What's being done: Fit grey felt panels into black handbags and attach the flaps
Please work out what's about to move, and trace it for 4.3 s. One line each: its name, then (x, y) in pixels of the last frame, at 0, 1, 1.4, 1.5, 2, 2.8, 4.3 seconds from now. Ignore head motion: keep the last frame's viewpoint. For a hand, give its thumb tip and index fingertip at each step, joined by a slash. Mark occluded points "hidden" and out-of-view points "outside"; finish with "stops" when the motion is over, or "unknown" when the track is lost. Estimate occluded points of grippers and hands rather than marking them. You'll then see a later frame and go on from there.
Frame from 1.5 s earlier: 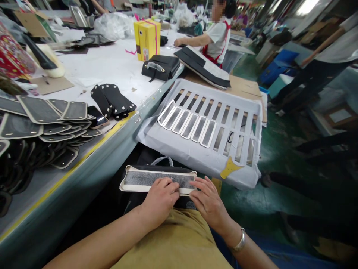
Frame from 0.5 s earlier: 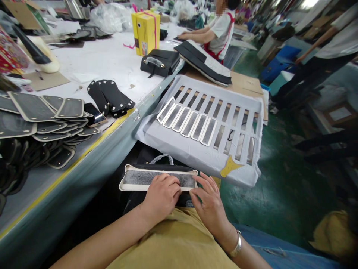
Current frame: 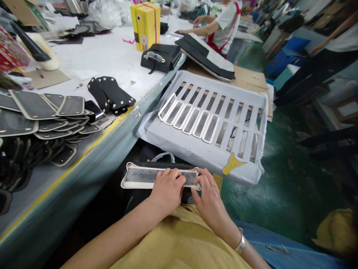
left hand: (183, 185)/(182, 186) (163, 191)/(161, 189) (165, 194)/(162, 191) (166, 191)/(162, 191) (166, 185)/(163, 188) (151, 185)/(147, 189) (119, 185)/(119, 187)
right hand: (197, 189)/(195, 185) (190, 210)/(179, 195) (187, 208)/(178, 194) (187, 207)/(178, 193) (178, 206)/(170, 192) (170, 203)/(162, 191) (142, 200)/(135, 188)

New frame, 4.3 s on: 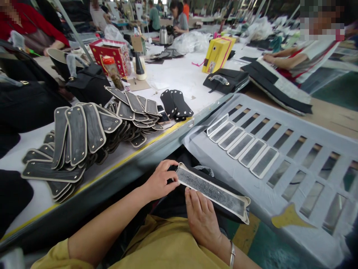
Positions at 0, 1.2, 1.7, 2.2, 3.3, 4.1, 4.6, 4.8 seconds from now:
black handbag with grey felt panel: (208, 192) (210, 196) (210, 195) (216, 205) (208, 196) stops
left hand: (177, 182)/(176, 184) (184, 184)/(182, 166) unknown
right hand: (192, 206)/(187, 191) (235, 229)/(230, 214) (199, 208)/(211, 185) (198, 212)/(216, 191) (263, 217)/(252, 219) unknown

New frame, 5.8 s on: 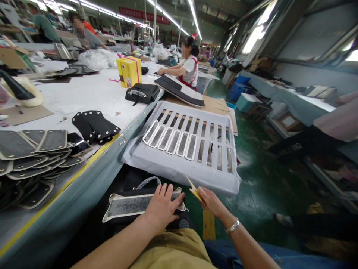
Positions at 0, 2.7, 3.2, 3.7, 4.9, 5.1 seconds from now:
yellow plastic scraper: (196, 192) hidden (187, 194) stops
left hand: (179, 218)/(184, 194) (178, 219)/(183, 195) (179, 217)/(181, 195) (177, 213)/(178, 190) (179, 210)/(175, 179) (178, 210)/(174, 182)

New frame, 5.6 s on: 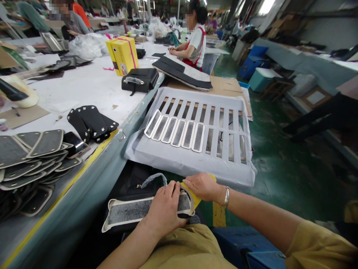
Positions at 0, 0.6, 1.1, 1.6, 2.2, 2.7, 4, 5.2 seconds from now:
black handbag with grey felt panel: (148, 209) (146, 213) (146, 209) (146, 211) (147, 212) (145, 212) (135, 222) (135, 214)
yellow plastic scraper: (194, 194) (199, 213) (206, 204) (207, 208) (201, 216) (198, 215) (125, 202) (120, 197)
left hand: (185, 215)/(180, 184) (185, 220)/(184, 196) (187, 221)/(182, 191) (186, 223)/(187, 193) (188, 214)/(187, 184) (184, 210)/(190, 187) (91, 209)/(116, 202) (94, 210)/(100, 189)
right hand: (184, 182)/(190, 187) (190, 199)/(193, 202) (200, 189)/(203, 206) (205, 192)/(205, 203) (199, 201)/(202, 207) (197, 202)/(198, 203) (111, 193)/(125, 193) (101, 193)/(116, 190)

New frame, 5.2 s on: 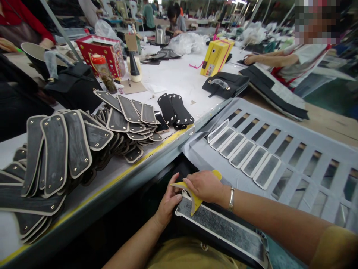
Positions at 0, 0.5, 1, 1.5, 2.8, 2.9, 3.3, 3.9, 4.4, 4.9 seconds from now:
black handbag with grey felt panel: (218, 227) (219, 227) (223, 229) (224, 225) (204, 223) (204, 223) (204, 223) (211, 233) (217, 233) (222, 234)
yellow plastic scraper: (197, 195) (195, 193) (197, 193) (203, 199) (188, 184) (178, 185) (203, 175) (202, 177) outside outside
left hand: (181, 194)/(176, 174) (181, 197)/(175, 177) (183, 198)/(177, 179) (183, 192)/(188, 184) (188, 192)/(190, 194) unknown
right hand: (184, 181)/(190, 185) (180, 183)/(186, 184) (181, 186)/(185, 185) (188, 188)/(190, 189) (181, 164)/(177, 184) (175, 167)/(173, 187) (209, 158)/(197, 168) (210, 156)/(198, 169) outside outside

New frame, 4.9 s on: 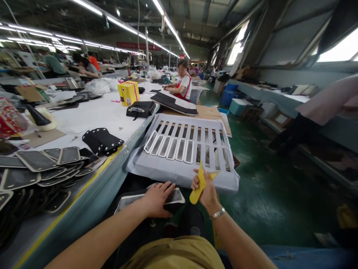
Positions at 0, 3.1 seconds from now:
black handbag with grey felt panel: (150, 203) (139, 182)
yellow plastic scraper: (200, 185) (158, 202)
right hand: (203, 173)/(196, 172) (158, 189)/(156, 194)

